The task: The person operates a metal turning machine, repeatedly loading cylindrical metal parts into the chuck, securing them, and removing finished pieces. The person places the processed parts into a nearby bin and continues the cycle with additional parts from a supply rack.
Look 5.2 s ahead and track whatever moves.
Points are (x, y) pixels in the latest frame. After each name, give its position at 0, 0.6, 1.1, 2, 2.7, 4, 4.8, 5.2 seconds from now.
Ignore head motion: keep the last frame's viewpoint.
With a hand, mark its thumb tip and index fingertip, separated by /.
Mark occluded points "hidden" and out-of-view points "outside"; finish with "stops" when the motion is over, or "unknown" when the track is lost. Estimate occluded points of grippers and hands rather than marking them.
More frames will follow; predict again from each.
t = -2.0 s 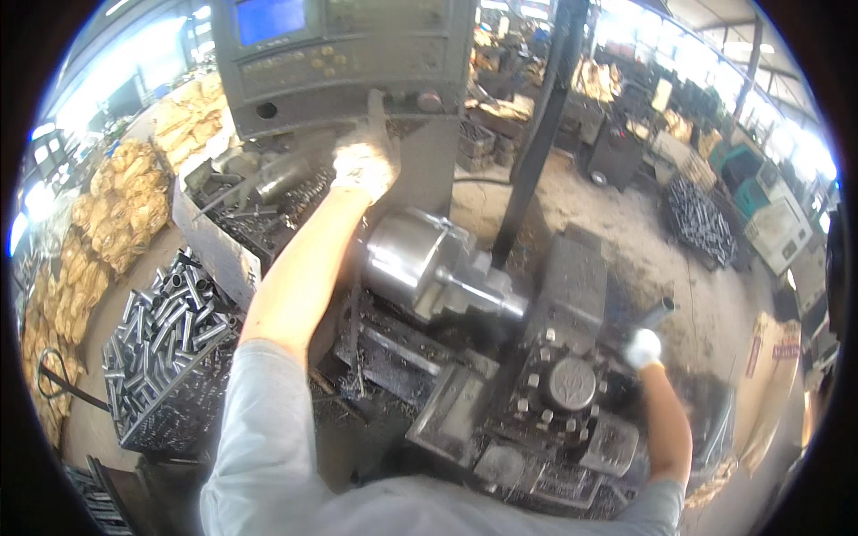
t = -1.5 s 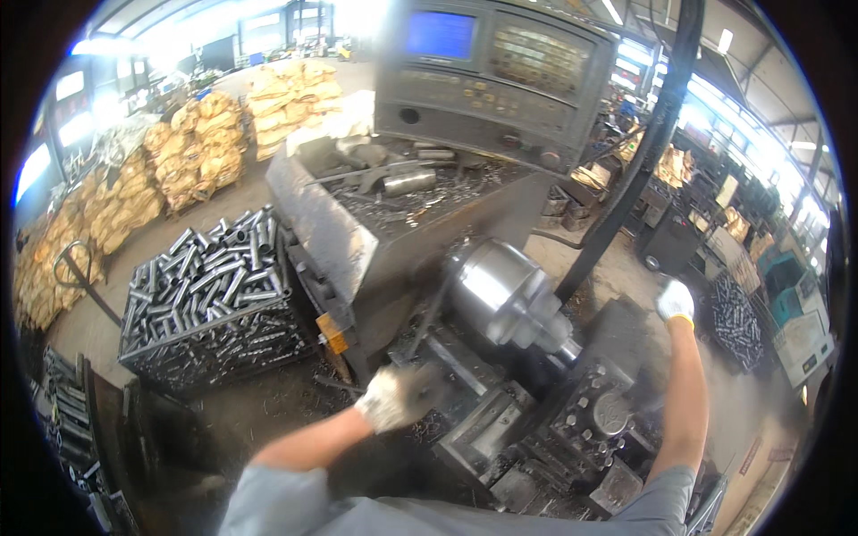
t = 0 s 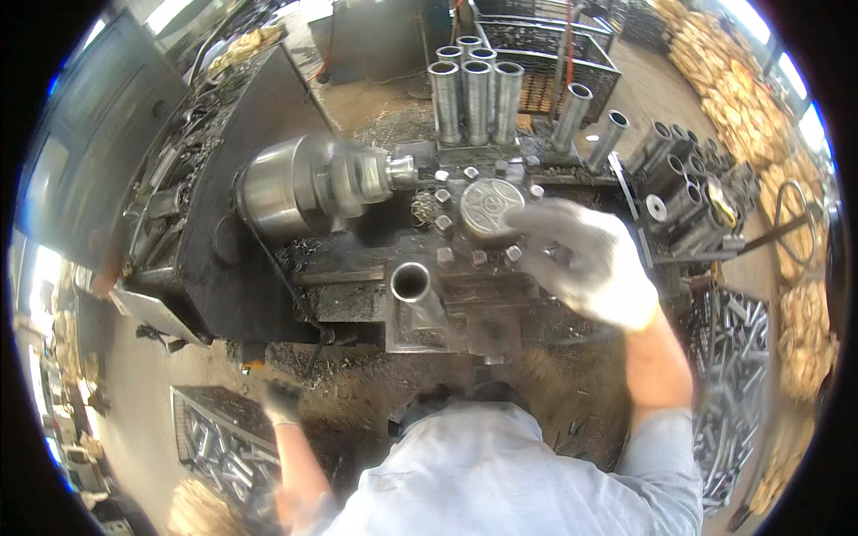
shiny steel tube: (401, 170) (401, 170) (401, 170) (405, 128) (416, 352) (504, 331) stops
shiny steel tube: (417, 293) (417, 293) (417, 293) (417, 293) (417, 293) (313, 308) (409, 169) (411, 172)
split steel clamping sleeve: hidden hidden hidden (452, 129) (384, 359) (329, 306) hidden hidden
left hand: (259, 377)/(275, 382) (357, 436)/(364, 437) (327, 390)/(324, 385) (309, 170)/(285, 148) (359, 336)/(380, 329) (293, 285)/(335, 267) (310, 179)/(310, 128) (255, 383)/(272, 380)
right hand: (534, 262)/(522, 227) (417, 210)/(394, 192) (433, 148)/(430, 130) (470, 162)/(474, 120) (421, 399)/(430, 380) (358, 326)/(381, 302) (446, 196)/(441, 175) (439, 189)/(437, 174)

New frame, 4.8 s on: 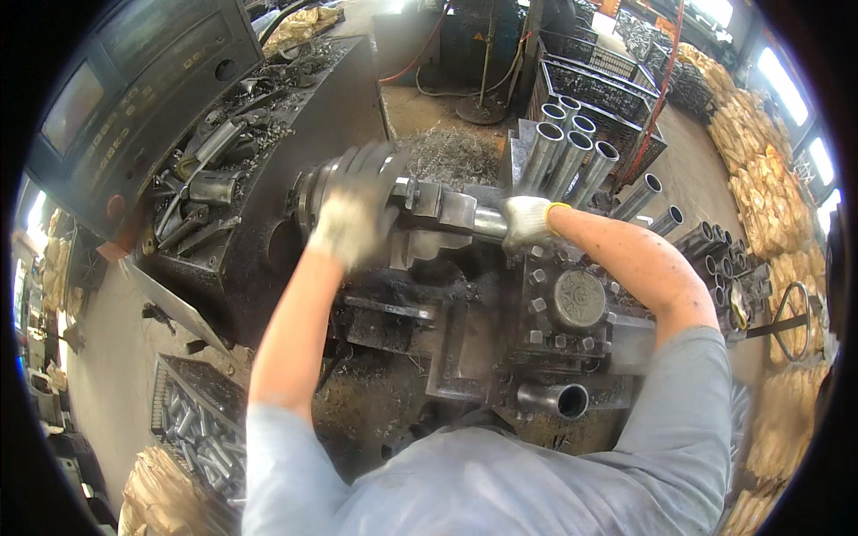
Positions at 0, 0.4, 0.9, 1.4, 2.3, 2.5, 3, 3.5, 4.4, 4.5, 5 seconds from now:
shiny steel tube: (554, 399) (554, 399) (554, 399) (554, 399) (554, 399) (553, 403) (515, 436) outside outside stops
left hand: (386, 205)/(404, 153) (265, 387)/(284, 388) (254, 376)/(266, 384) (228, 386)/(210, 382) (202, 290)/(191, 282) (386, 423)/(385, 413) (400, 500)/(390, 490) outside outside outside outside
right hand: (511, 253)/(506, 227) (504, 243)/(501, 225) (504, 239)/(474, 209) (606, 253)/(603, 244) (598, 407)/(608, 383) (553, 417)/(574, 369) (497, 417)/(508, 398) outside outside outside unknown

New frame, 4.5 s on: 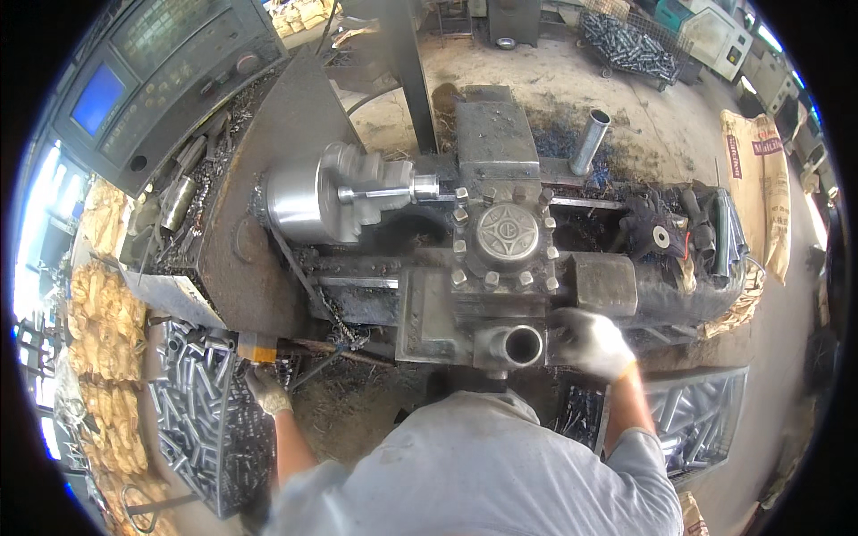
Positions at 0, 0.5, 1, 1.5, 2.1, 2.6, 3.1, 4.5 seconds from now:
shiny steel tube: (425, 188) (425, 188) (428, 187) (435, 195) (439, 190) (478, 150) (433, 328) hidden
shiny steel tube: (512, 346) (512, 346) (512, 346) (512, 346) (512, 346) (512, 346) (512, 346) (352, 336)
split steel clamping sleeve: hidden hidden hidden hidden hidden (491, 150) (444, 344) (354, 335)
left hand: (256, 370)/(252, 366) (330, 342)/(323, 336) (341, 221)/(313, 161) (331, 182)/(322, 133) (326, 185)/(310, 148) (343, 180)/(318, 145) (427, 320)/(436, 316) (349, 298)/(373, 305)
right hand: (555, 346)/(552, 319) (494, 170)/(489, 155) (444, 184)/(444, 191) (474, 183)/(479, 180) (448, 210)/(455, 206) (516, 173)/(522, 144) (425, 360)/(433, 347) (437, 330)/(453, 311)

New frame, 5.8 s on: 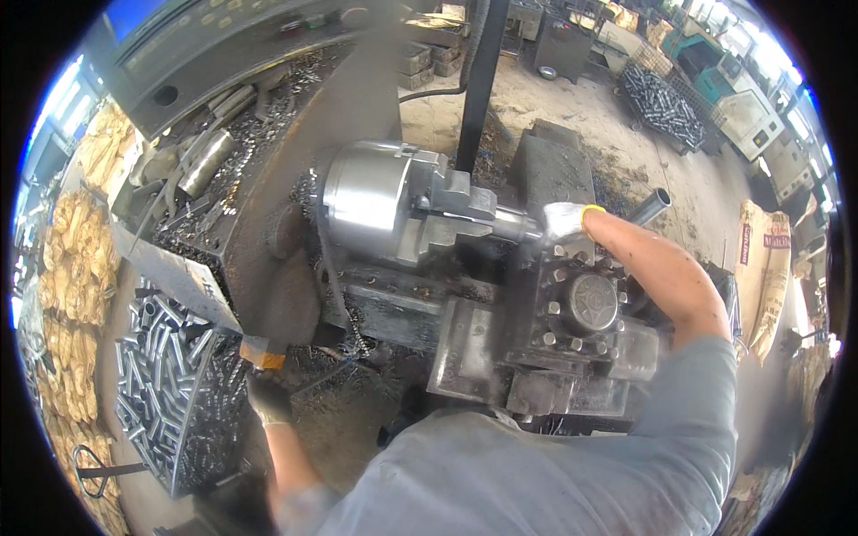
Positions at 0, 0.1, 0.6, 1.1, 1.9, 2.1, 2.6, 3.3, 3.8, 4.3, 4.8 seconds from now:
shiny steel tube: hidden hidden hidden hidden hidden hidden hidden (184, 425) (164, 487) outside outside
left hand: (247, 369)/(265, 372) (253, 365)/(266, 367) (245, 360)/(225, 354) (313, 66)/(289, 18) outside outside outside (216, 491)/(220, 491) (179, 488)/(185, 482) outside outside
right hand: (529, 251)/(534, 231) (528, 247)/(534, 233) (577, 268)/(567, 234) (494, 413)/(487, 395) outside/(318, 533) outside outside (182, 421)/(184, 414) (168, 457)/(169, 459) (181, 388)/(181, 385) outside

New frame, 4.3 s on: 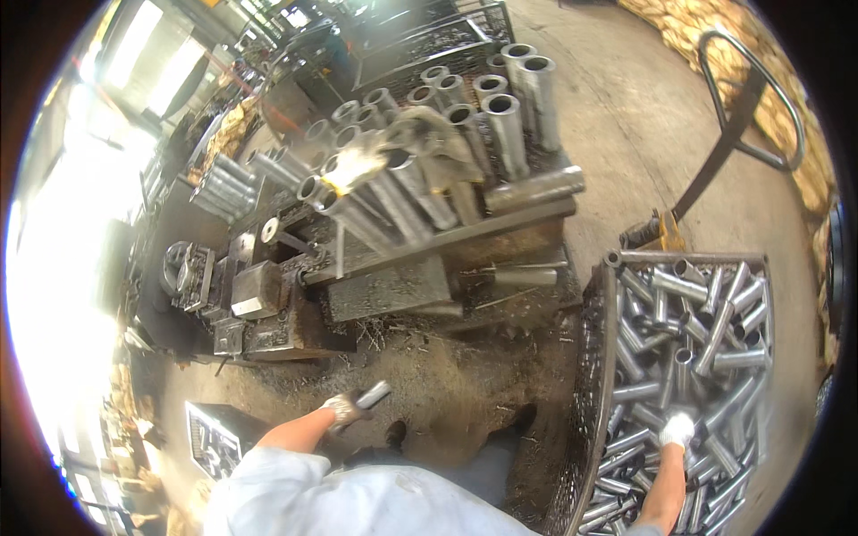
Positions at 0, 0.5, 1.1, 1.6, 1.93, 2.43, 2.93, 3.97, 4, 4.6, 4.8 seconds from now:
shiny steel tube: hidden hidden (191, 261) (191, 261) (191, 261) (191, 261) (191, 261) (166, 317) (167, 327) (225, 369) (215, 374)
shiny steel tube: (365, 401) (278, 427) (184, 323) stops
shiny steel tube: hidden (255, 390) (175, 333) stops
split steel clamping sleeve: hidden hidden hidden hidden hidden hidden hidden (172, 324) (173, 334) (225, 349) (211, 344)
left hand: (374, 419)/(364, 394) (294, 429)/(284, 426) (215, 328)/(207, 314) (190, 305)/(174, 287) (185, 269)/(171, 255) (178, 272)/(166, 259) (180, 273)/(166, 258) (170, 317)/(173, 299) (169, 330)/(178, 312) (215, 339)/(222, 337) (200, 352)/(214, 340)
right hand: (671, 425)/(675, 423) (295, 400)/(311, 370) (211, 343)/(208, 319) (195, 265)/(203, 233) (224, 266)/(232, 259) (193, 269)/(198, 261) (200, 239)/(208, 224) (161, 332)/(176, 313) (160, 349)/(181, 333) (230, 387)/(240, 373) (227, 384)/(231, 358)

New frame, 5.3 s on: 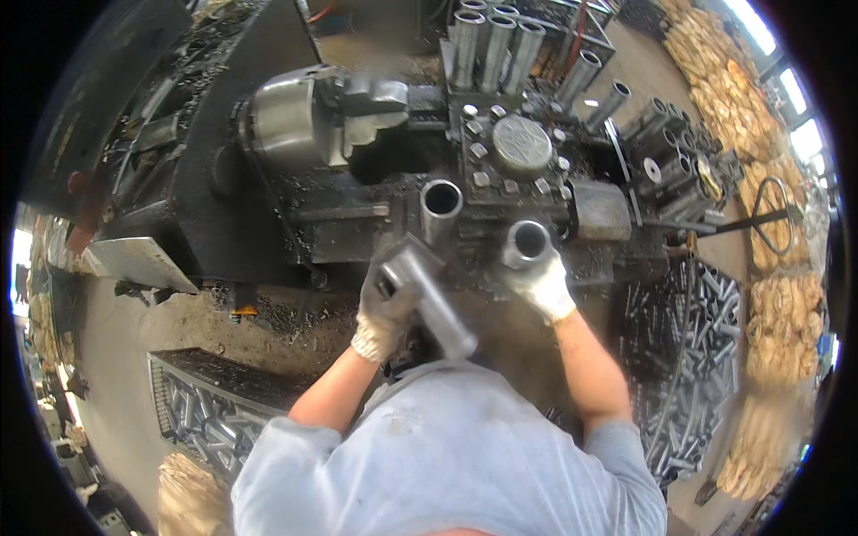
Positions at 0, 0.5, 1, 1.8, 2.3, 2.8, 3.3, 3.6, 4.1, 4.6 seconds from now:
shiny steel tube: (526, 249) (516, 262) (516, 262) (516, 262) (516, 262) (516, 262) (516, 262) (515, 265) (375, 507) outside
shiny steel tube: (434, 306) (353, 299) (353, 242) (426, 110) (423, 105) (425, 106) (425, 106) (425, 106) hidden hidden
split steel clamping sleeve: (399, 273) (346, 296) (384, 255) hidden hidden hidden hidden hidden hidden hidden
left hand: (420, 286)/(407, 253) (311, 262)/(356, 261) (303, 252)/(349, 206) (252, 337)/(266, 329) (233, 331)/(245, 337) (151, 244)/(129, 231) (198, 219)/(182, 203) (415, 391)/(410, 385) (405, 514)/(399, 511) (542, 526)/(535, 518)
right hand: (497, 267)/(513, 240) (420, 277)/(427, 258) (371, 302)/(384, 243) (445, 138)/(444, 114) (424, 128)/(417, 105) (619, 172)/(623, 153) (595, 286)/(599, 264) (527, 274)/(533, 235) (390, 485)/(385, 468) outside

